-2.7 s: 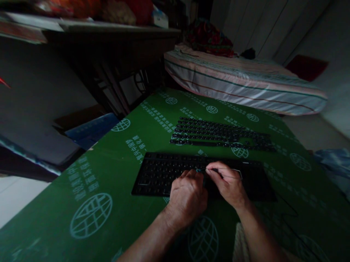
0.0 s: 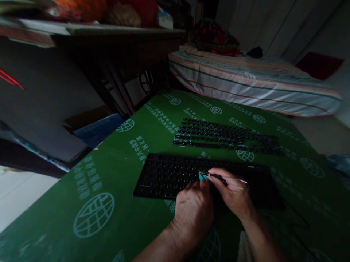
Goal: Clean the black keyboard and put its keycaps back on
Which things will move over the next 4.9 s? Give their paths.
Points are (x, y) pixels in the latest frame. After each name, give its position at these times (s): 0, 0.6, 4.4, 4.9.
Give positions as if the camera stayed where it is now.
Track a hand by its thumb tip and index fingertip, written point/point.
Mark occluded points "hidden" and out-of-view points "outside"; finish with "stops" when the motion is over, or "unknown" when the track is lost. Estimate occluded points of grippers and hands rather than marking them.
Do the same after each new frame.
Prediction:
teal and white cloth: (203, 178) (201, 177) (185, 224) (190, 205)
wire keycap puller: (223, 180) (220, 182) stops
right hand: (212, 178)/(206, 174) (208, 179)/(202, 181) (204, 179)/(198, 180) (204, 179)/(200, 178)

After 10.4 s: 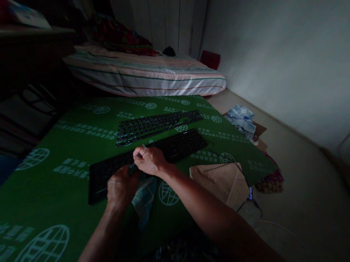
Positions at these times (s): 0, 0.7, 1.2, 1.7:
teal and white cloth: (143, 195) (142, 203) (141, 204) (139, 205)
wire keycap puller: (141, 153) (146, 159) (148, 163) (143, 162)
left hand: (136, 170)/(135, 172) (130, 179)/(133, 178) (127, 190)/(137, 184) (126, 188)/(133, 179)
right hand: (135, 158)/(133, 159) (136, 161)/(134, 164) (137, 165)/(135, 166) (133, 163)/(130, 164)

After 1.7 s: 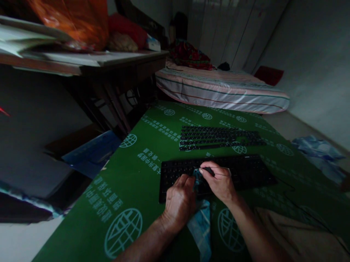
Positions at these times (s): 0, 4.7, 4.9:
teal and white cloth: (200, 217) (237, 184) (219, 172)
wire keycap puller: (212, 172) (299, 178) (299, 178)
left hand: (188, 191)/(195, 184) (194, 204)/(188, 188) (182, 192)/(173, 176)
right hand: (203, 169)/(199, 169) (243, 189)/(231, 178) (228, 179)/(216, 174)

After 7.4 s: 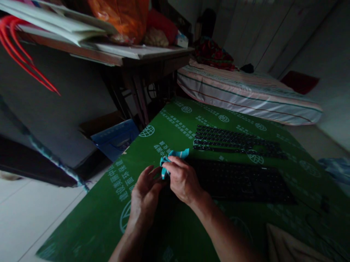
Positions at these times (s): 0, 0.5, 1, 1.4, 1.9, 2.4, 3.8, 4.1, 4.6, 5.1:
teal and white cloth: (168, 162) (176, 157) (195, 158) (183, 161) (173, 160) (169, 176) (190, 158) (190, 156) (200, 155) (213, 157)
left hand: (165, 179)/(155, 166) (171, 180)/(163, 166) (179, 182)/(173, 167) (176, 187)/(167, 165) (173, 191)/(159, 165) (159, 206)/(154, 181) (182, 178)/(177, 164) stops
right hand: (176, 167)/(165, 164) (177, 164)/(171, 164) (201, 161)/(195, 162) (189, 162)/(180, 160) (174, 170)/(168, 173) (173, 201)/(167, 205) (196, 161)/(190, 161) (197, 160)/(191, 159) (205, 161)/(202, 159) (219, 160)/(214, 159)

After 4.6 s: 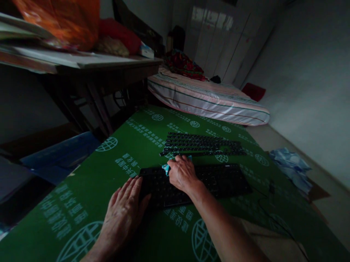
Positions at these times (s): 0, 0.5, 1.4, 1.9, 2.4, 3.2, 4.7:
teal and white cloth: (168, 167) (181, 166) (224, 161) (237, 164) (247, 174) (251, 181) (243, 191)
right hand: (173, 171)/(171, 170) (187, 169)/(183, 168) (230, 162)/(225, 164) (242, 165)/(235, 163) (249, 174)/(241, 170) (257, 181)/(247, 172) (249, 199)/(243, 189)

